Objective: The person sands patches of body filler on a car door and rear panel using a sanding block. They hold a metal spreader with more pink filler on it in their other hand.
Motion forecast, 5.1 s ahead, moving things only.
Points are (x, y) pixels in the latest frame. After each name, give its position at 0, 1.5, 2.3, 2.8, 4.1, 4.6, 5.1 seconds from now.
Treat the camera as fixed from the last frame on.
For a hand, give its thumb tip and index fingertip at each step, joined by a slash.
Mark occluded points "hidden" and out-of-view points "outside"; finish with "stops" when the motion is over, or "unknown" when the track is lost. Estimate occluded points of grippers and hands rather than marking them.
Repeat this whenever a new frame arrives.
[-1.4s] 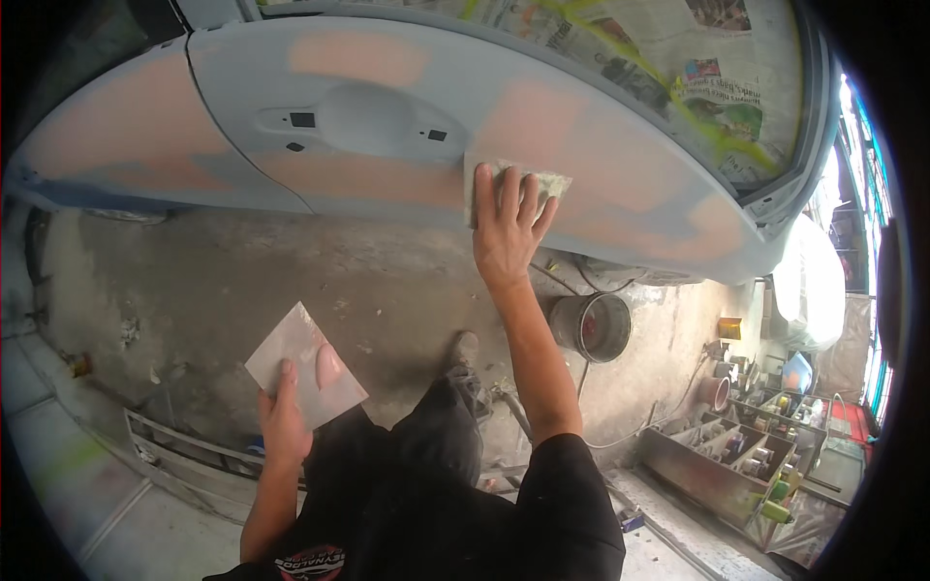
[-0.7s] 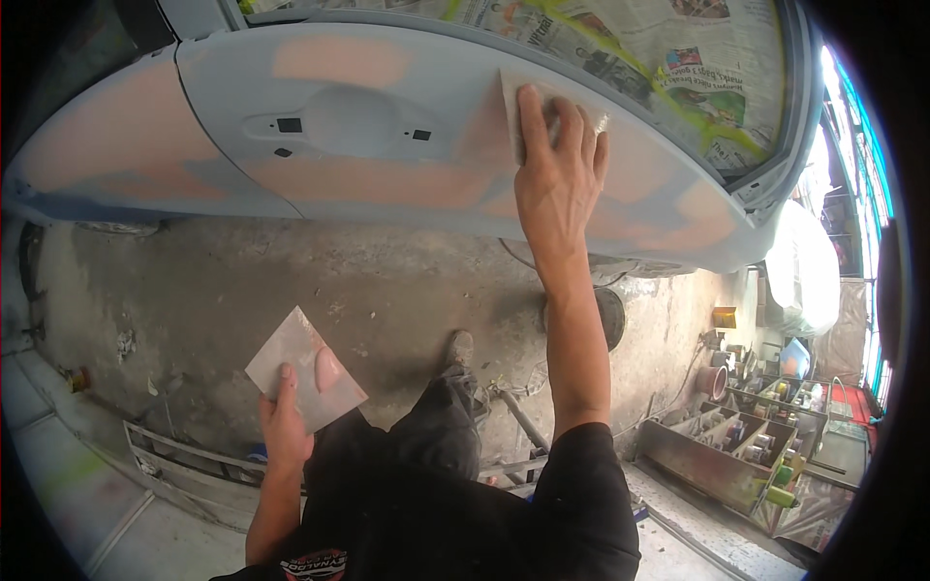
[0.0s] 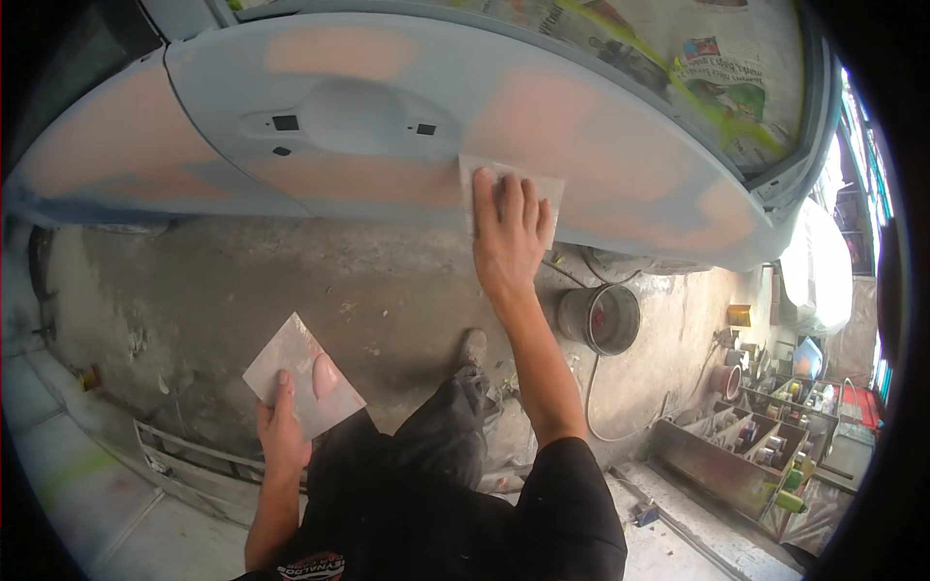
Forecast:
metal spreader with pink filler: (302, 378) (315, 373) (312, 372) (312, 373) (410, 213) (321, 280) (329, 334)
plain flat metal spreader (sanding block): (510, 202) (595, 164) (522, 205) (604, 135) (533, 275) (643, 170) (590, 185)
left hand: (280, 375)/(285, 368) (292, 370)/(295, 362) (289, 370)/(291, 358) (289, 370)/(294, 358) (392, 226)/(408, 209) (286, 284)/(302, 260) (303, 331)/(308, 317)
right hand: (493, 209)/(488, 171) (583, 176)/(585, 136) (510, 216)/(506, 180) (604, 166)/(593, 100) (521, 310)/(511, 271) (636, 186)/(637, 143) (585, 196)/(584, 153)

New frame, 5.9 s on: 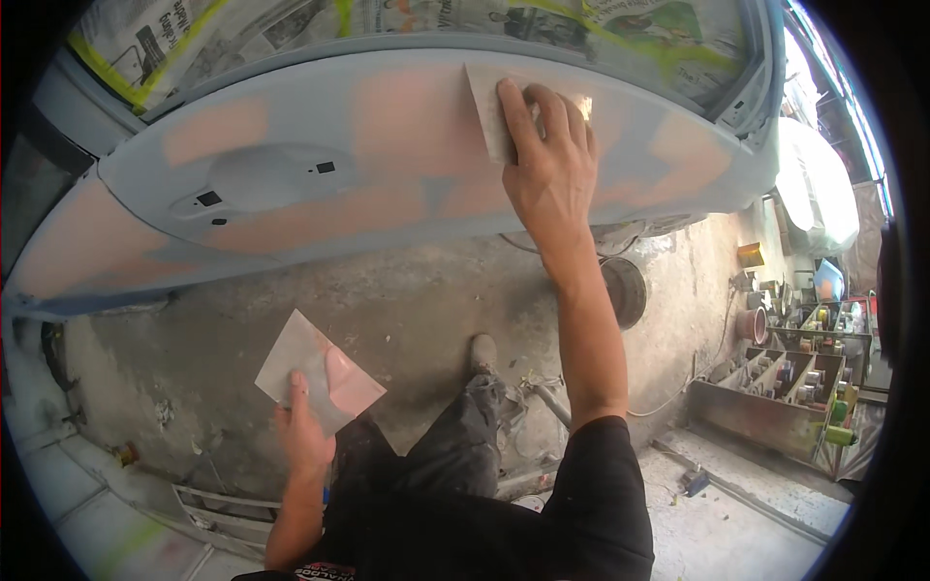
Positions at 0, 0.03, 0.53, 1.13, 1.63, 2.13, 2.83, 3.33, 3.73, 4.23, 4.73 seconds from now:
plain flat metal spreader (sanding block): (526, 119) (523, 119) (548, 164) (522, 145) (494, 214) (521, 133) (587, 129) (530, 184) (540, 196) (547, 160) (558, 185)
left hand: (293, 376)/(298, 361) (292, 377)/(298, 361) (297, 378)/(303, 361) (296, 375)/(304, 360) (294, 377)/(301, 364) (300, 380)/(310, 365) (310, 374)/(316, 357) (306, 375)/(312, 360) (311, 374)/(314, 359) stops
right hand: (525, 134)/(511, 92) (517, 135)/(505, 93) (541, 180)/(535, 137) (527, 157)/(504, 112) (493, 219)/(480, 187) (525, 147)/(506, 101) (594, 142)/(577, 98) (532, 192)/(522, 156) (536, 203)/(531, 171) (544, 181)/(536, 133) (553, 191)/(554, 157)

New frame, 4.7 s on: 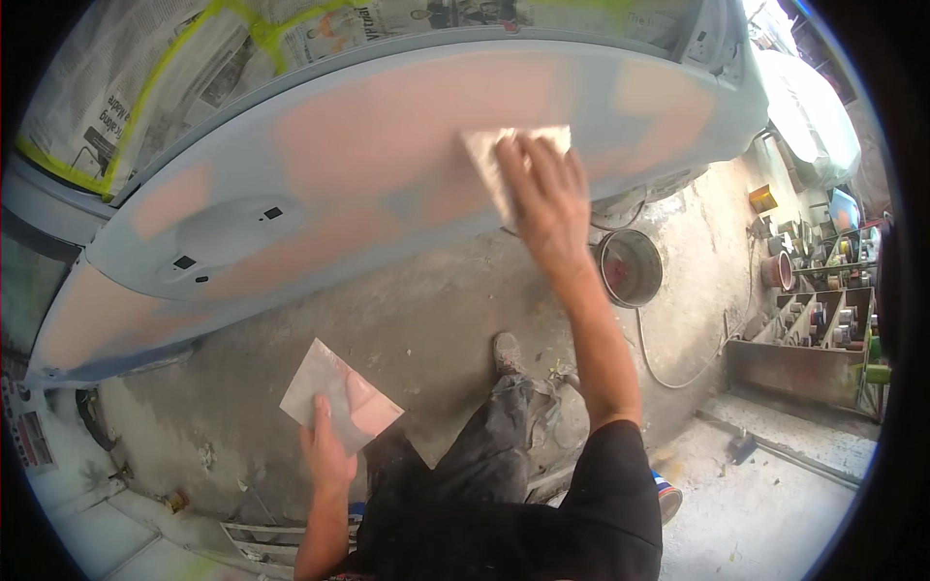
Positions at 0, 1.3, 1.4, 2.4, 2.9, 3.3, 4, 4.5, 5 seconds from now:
metal spreader with pink filler: (339, 398) (339, 392) (338, 394) (319, 411) (300, 419) (279, 410) (385, 393) (451, 393) (306, 475)
plain flat metal spreader (sanding block): (519, 171) (556, 110) (535, 150) (390, 208) (427, 201) (295, 404) (462, 327) (509, 318) (386, 369)
left hand: (316, 400)/(324, 385) (316, 392)/(328, 375) (314, 393)/(326, 376) (295, 412)/(307, 392) (274, 423)/(288, 404) (256, 417)/(272, 391) (359, 380)/(382, 372) (421, 366)/(457, 385) (279, 464)/(302, 472)
right hand: (518, 179)/(506, 143) (572, 139)/(550, 86) (540, 181)/(523, 127) (406, 243)/(417, 192) (440, 222)/(446, 187) (339, 415)/(277, 386) (467, 327)/(452, 330) (516, 320)/(500, 316) (402, 376)/(397, 368)

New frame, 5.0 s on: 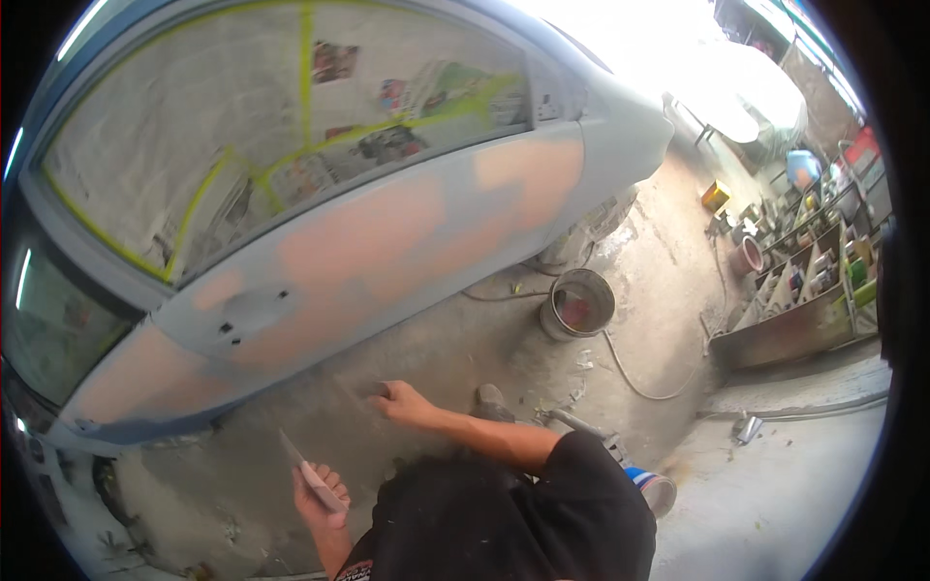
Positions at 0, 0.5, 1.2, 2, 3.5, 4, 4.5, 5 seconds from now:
metal spreader with pink filler: (311, 475) (235, 534) (179, 512) (148, 522) (88, 506) (100, 496) (123, 503) (137, 509)
plain flat metal spreader (sanding block): (363, 397) (277, 467) (224, 443) (171, 477) (81, 478) (84, 477) (49, 435) (51, 433)
left hand: (291, 467)/(308, 472) (227, 531)/(233, 530) (170, 514)/(177, 504) (142, 526)/(144, 514) (88, 511)/(87, 502) (101, 501)/(105, 501) (123, 512)/(125, 504) (136, 518)/(140, 511)
right hand: (374, 398)/(372, 397) (285, 475)/(286, 462) (220, 443)/(229, 447) (173, 482)/(171, 468) (85, 478)/(81, 482) (86, 477)/(88, 485) (49, 434)/(53, 436) (49, 431)/(54, 434)

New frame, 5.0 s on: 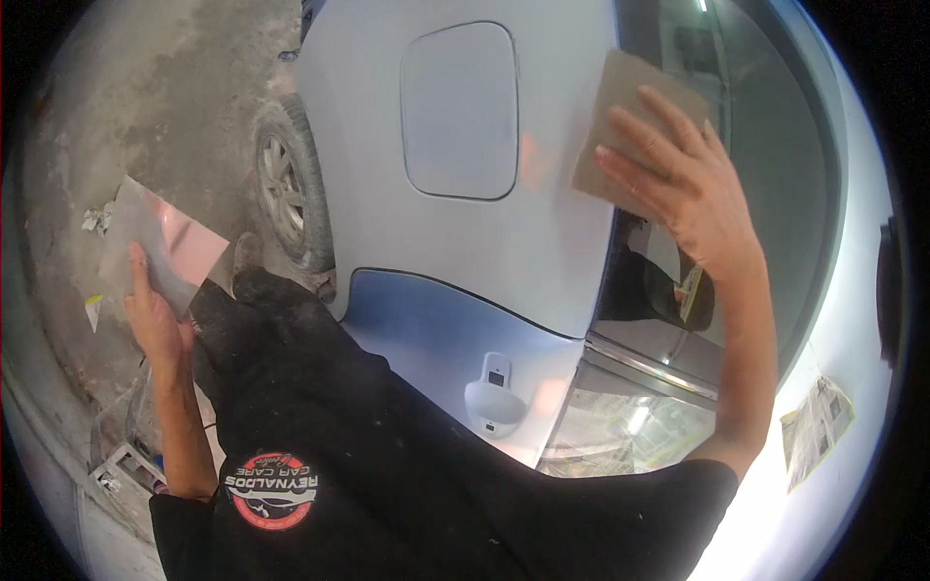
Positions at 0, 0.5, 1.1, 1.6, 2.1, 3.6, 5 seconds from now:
metal spreader with pink filler: (164, 244) (167, 227) (196, 211) (186, 217) (202, 201) (218, 189) (211, 194)
plain flat metal spreader (sanding block): (641, 137) (598, 166) (604, 164) (568, 160) (608, 164) (632, 176) (606, 170)
left hand: (134, 253)/(156, 239) (130, 242)/(150, 224) (170, 218)/(193, 206) (158, 223)/(179, 213) (175, 205)/(195, 196) (192, 187)/(209, 178) (188, 196)/(206, 187)
right hand: (653, 185)/(619, 148) (601, 215)/(583, 186) (608, 214)/(591, 187) (571, 207)/(552, 183) (612, 216)/(590, 187) (640, 231)/(616, 200) (615, 221)/(590, 191)

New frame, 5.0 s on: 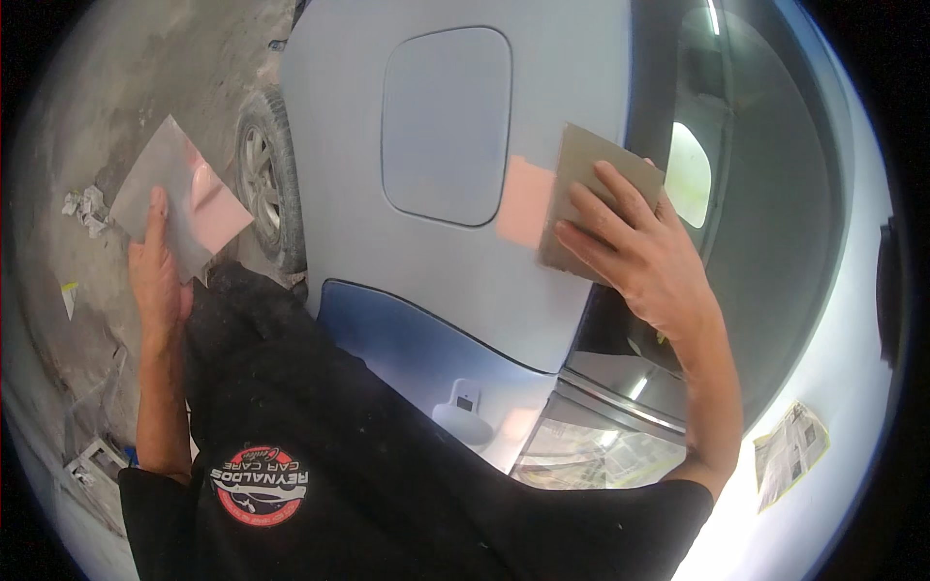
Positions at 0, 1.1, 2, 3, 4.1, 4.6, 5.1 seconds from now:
metal spreader with pink filler: (180, 198) (340, 168) (185, 219) (199, 189) (196, 188) (193, 198) (196, 199)
plain flat metal spreader (sanding block): (600, 203) (522, 167) (579, 138) (647, 172) (632, 160) (575, 150) (566, 147)
left hand: (155, 200)/(176, 188) (306, 174)/(321, 139) (155, 224)/(175, 209) (171, 193)/(194, 182) (169, 189)/(189, 178) (166, 198)/(186, 186) (169, 198)/(188, 187)
right hand: (603, 259)/(579, 226) (527, 244)/(484, 185) (594, 187)/(554, 160) (646, 219)/(625, 189) (640, 210)/(617, 177) (582, 202)/(557, 169) (571, 198)/(542, 168)

